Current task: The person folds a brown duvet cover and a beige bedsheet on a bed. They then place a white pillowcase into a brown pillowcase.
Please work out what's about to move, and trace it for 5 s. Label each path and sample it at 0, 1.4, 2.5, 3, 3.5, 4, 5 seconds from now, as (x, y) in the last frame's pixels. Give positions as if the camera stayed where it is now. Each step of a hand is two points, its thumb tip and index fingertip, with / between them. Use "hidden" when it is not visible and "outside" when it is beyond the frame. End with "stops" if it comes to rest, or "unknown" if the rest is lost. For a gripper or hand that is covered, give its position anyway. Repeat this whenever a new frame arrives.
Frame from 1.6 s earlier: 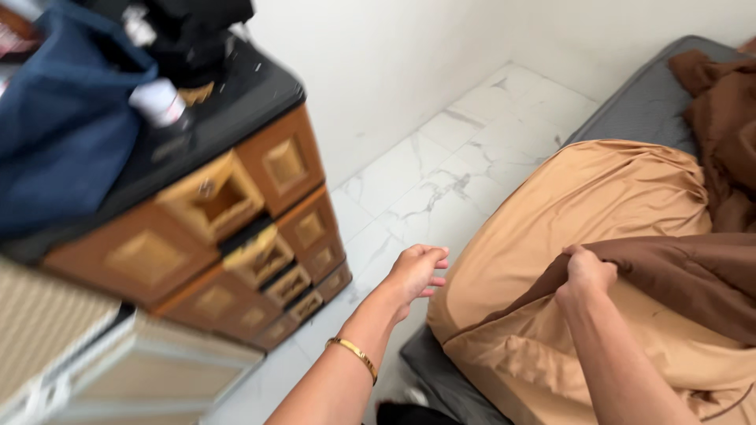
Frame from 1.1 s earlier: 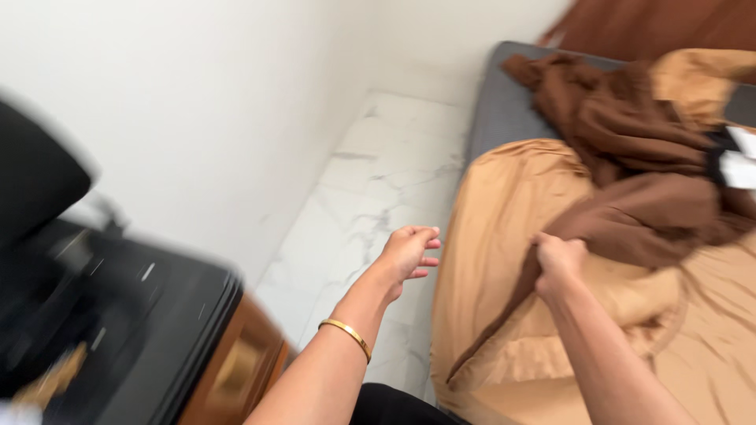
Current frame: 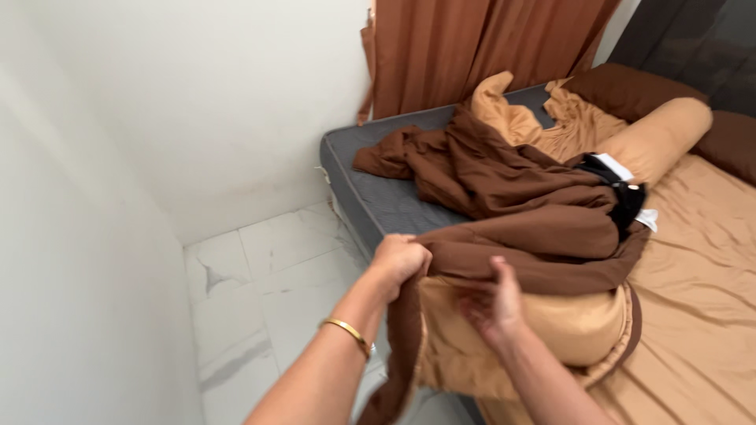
brown and beige duvet: (508, 230) (428, 119) (441, 102) stops
white garment with black trim: (621, 189) (621, 189) (621, 189) (550, 156) (489, 114) (491, 143) (591, 262)
left hand: (421, 268)/(429, 255) (419, 120)/(426, 127) (456, 125)/(457, 130) (459, 130)/(462, 134) (491, 125)/(494, 140) (468, 146)/(469, 158) (470, 160)/(477, 168)
right hand: (495, 256)/(464, 280) (433, 135)/(434, 151) (488, 173)/(496, 178) (529, 168)/(533, 180) (451, 139)/(451, 137) (488, 163)/(495, 163) (661, 230)/(691, 241)

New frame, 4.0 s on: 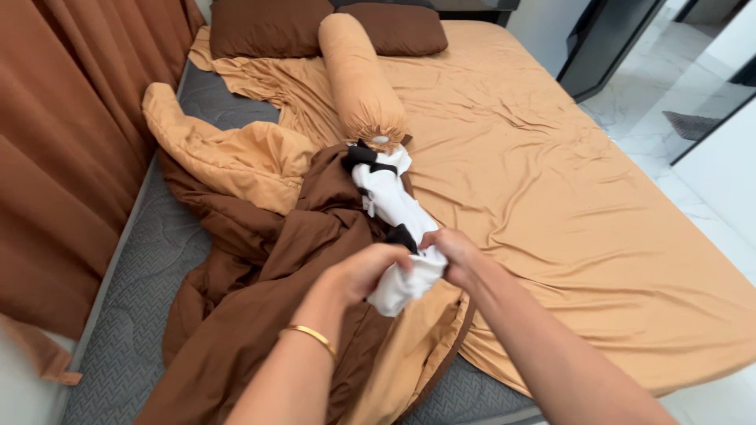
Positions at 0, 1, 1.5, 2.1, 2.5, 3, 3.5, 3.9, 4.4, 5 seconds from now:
brown and beige duvet: (301, 260) (301, 260) (301, 260) (330, 263) (286, 297) (235, 351) outside (243, 413) (334, 249) (393, 217)
white garment with black trim: (392, 222) (560, 220) (559, 257) stops
left hand: (407, 264)/(419, 271) (393, 262)/(397, 256) (337, 309)/(339, 298) (355, 283)/(340, 272) (325, 296)/(317, 284) (97, 267)/(101, 276) outside/(9, 296) (186, 198)/(219, 183) (280, 151)/(274, 164) (374, 201)/(362, 173)
right hand: (418, 244)/(410, 232) (643, 172)/(670, 164) (413, 286)/(419, 288) (397, 256)/(399, 258) (344, 261)/(353, 274) outside (485, 240)/(476, 257) (483, 173)/(454, 204) (387, 173)/(367, 178) (384, 197)/(384, 187)

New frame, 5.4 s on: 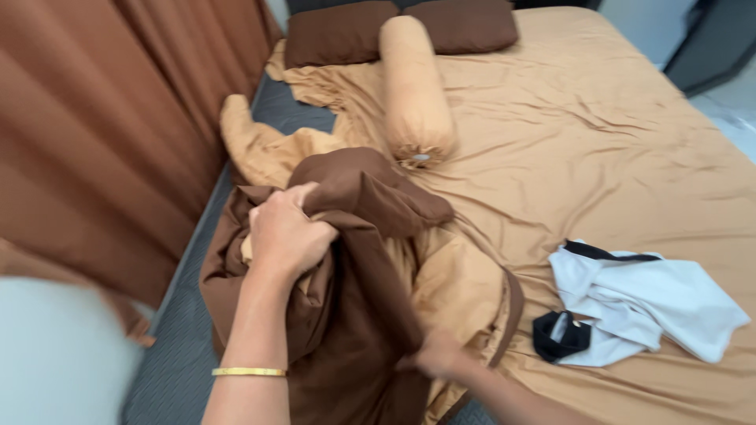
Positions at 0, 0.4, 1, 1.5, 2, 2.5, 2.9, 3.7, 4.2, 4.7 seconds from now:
brown and beige duvet: (354, 277) (329, 276) (314, 308) (272, 343) (241, 373) (244, 369) (252, 373) (238, 366) (261, 358) (244, 369)
left hand: (326, 225)/(325, 186) (254, 274)/(253, 228) (247, 362)/(168, 268) (131, 340)/(151, 307) (58, 341)/(83, 316) (13, 370)/(40, 338) (37, 366)/(53, 344) outside/(7, 342) (27, 368)/(38, 346) (4, 352)/(35, 322)
right hand: (407, 358)/(412, 329) (403, 248)/(381, 222) (297, 286)/(268, 278) (283, 364)/(293, 311) (389, 290)/(402, 283) outside (320, 387)/(324, 359) (350, 277)/(365, 263) (283, 401)/(289, 382) (301, 366)/(267, 344)

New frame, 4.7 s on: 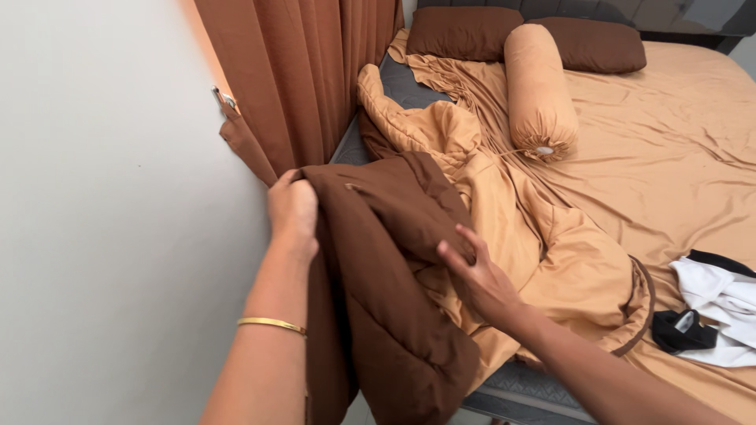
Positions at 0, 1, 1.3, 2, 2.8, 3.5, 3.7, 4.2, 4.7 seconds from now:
brown and beige duvet: (437, 254) (434, 264) (426, 266) (447, 272) (454, 294) (479, 378) (459, 369) (454, 379) (494, 338)
left hand: (305, 184)/(322, 170) (372, 253)/(353, 227) (301, 246)/(291, 228) (333, 320)/(270, 252) outside outside outside outside outside/(376, 369)
right hand: (462, 275)/(445, 247) (387, 245)/(388, 226) (408, 257)/(439, 221) (410, 267)/(401, 250) (381, 293)/(352, 265) outside (436, 413)/(417, 388) (428, 355)/(421, 339) (416, 417)/(403, 409)

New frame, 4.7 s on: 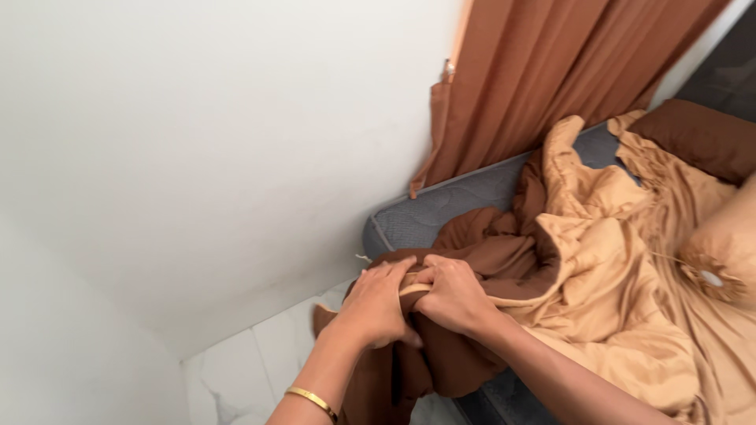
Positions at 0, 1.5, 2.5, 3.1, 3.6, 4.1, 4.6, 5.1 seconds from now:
brown and beige duvet: (508, 295) (497, 293) (496, 303) (497, 293) (445, 303) (431, 311) (418, 310) (371, 313)
left hand: (419, 346)/(412, 255) (315, 244)/(314, 240) (371, 311)/(326, 253) (376, 300)/(393, 285) (236, 275)/(258, 249) (226, 265)/(247, 250) (207, 261)/(231, 242) (57, 326)/(79, 301)
right hand: (415, 298)/(410, 291) (477, 363)/(479, 329) (498, 292)/(500, 291) (405, 319)/(409, 304) (454, 305)/(460, 292) (447, 321)/(437, 315) (402, 370)/(416, 342) (398, 277)/(403, 278)

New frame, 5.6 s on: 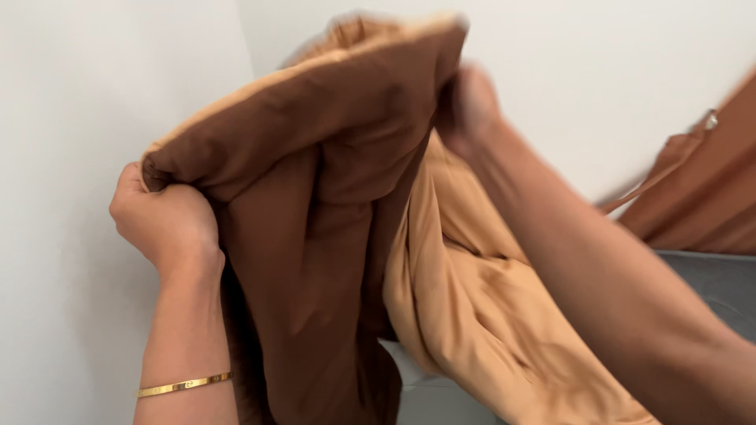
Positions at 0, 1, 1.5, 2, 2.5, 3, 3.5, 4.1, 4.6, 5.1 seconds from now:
brown and beige duvet: (372, 236) (337, 319) (349, 314) (364, 331) (334, 328) (355, 291) (349, 296) (339, 311) (385, 231) (350, 281)
left hand: (175, 193)/(184, 174) (238, 228)/(235, 226) (349, 298)/(333, 217) (356, 315)/(361, 277) (306, 210)/(315, 204) (271, 157)/(281, 153) (294, 136)/(302, 133) (300, 170)/(319, 164) (268, 114)/(273, 101) (264, 132)/(272, 126)
right hand: (442, 70)/(414, 65) (463, 296)/(449, 297) (449, 240)/(431, 228) (426, 261)/(415, 266) (364, 323)/(382, 305) (508, 205)/(502, 189) (467, 298)/(449, 276) (317, 332)/(348, 324) (588, 142)/(595, 138) (502, 302)/(500, 304)

